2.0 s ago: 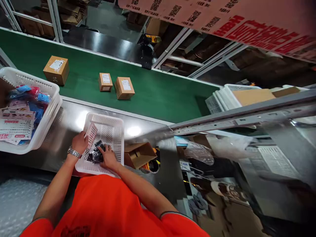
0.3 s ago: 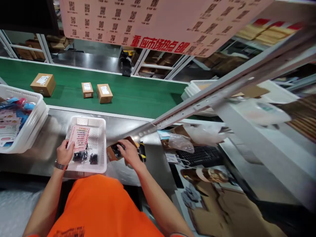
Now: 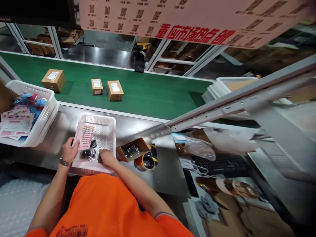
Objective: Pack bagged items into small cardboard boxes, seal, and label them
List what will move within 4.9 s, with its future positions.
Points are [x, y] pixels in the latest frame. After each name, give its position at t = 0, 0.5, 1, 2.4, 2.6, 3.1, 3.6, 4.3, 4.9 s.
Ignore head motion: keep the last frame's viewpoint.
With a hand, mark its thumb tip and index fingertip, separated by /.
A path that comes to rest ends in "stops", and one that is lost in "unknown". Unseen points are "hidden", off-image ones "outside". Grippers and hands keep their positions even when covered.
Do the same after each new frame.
pink printed card: [84, 136] [75, 135] [72, 135] [67, 137] [68, 139] [80, 144] [66, 146] [66, 144] [91, 139]
bunch of bagged black parts: [88, 153] [87, 152] [84, 148] [89, 145] [106, 140] [131, 153] [139, 151] [131, 151] [131, 151]
small black bagged item: [100, 158] hidden hidden hidden hidden hidden hidden [76, 158] [104, 149]
left hand: [78, 141]/[77, 141] [69, 139]/[69, 140] [65, 139]/[66, 140] [60, 142]/[59, 143] [62, 144]/[61, 144] [73, 149]/[72, 149] [59, 154]/[58, 154] [56, 151]/[57, 151] [83, 144]/[82, 142]
right hand: [103, 158]/[99, 155] [90, 158]/[94, 145] [79, 152]/[88, 141] [92, 149]/[92, 146] [108, 144]/[109, 142] [135, 155]/[129, 150] [140, 149]/[140, 148] [74, 156]/[73, 154] [113, 148]/[115, 151]

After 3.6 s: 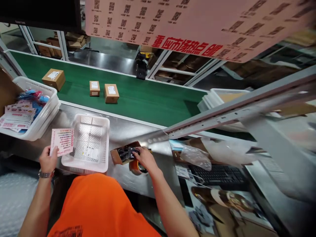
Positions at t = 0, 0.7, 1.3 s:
pink printed card: [62, 142] [62, 140] [86, 137]
bunch of bagged black parts: [132, 153] [124, 151] [124, 151]
small black bagged item: hidden [69, 154] [99, 148]
left hand: [55, 148]/[53, 149] [52, 145]/[53, 146] [78, 140]/[78, 139]
right hand: [134, 151]/[133, 150] [69, 153]/[69, 151] [108, 148]/[109, 150]

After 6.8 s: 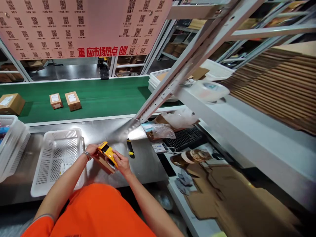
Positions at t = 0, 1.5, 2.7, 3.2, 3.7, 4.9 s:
small brown cardboard box: hidden [105, 161] [108, 160] [104, 153] [104, 153] [103, 150]
yellow tape dispenser: [108, 155] hidden [132, 166] stops
white shipping label: [66, 169] [66, 169] [66, 169] [66, 169] [65, 168] [80, 157]

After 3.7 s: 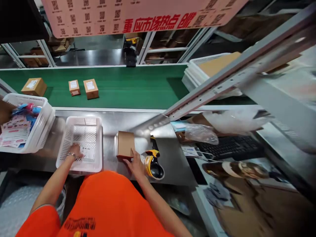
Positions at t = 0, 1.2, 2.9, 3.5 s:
white shipping label: [86, 153] [107, 147] [141, 152] [143, 153]
left hand: [82, 156]/[79, 149] [104, 147]/[101, 149] [136, 160]/[132, 164] [137, 161]/[133, 164]
right hand: [125, 158]/[131, 148] [135, 155]/[136, 147] [143, 164]/[138, 165] [144, 164]/[138, 165]

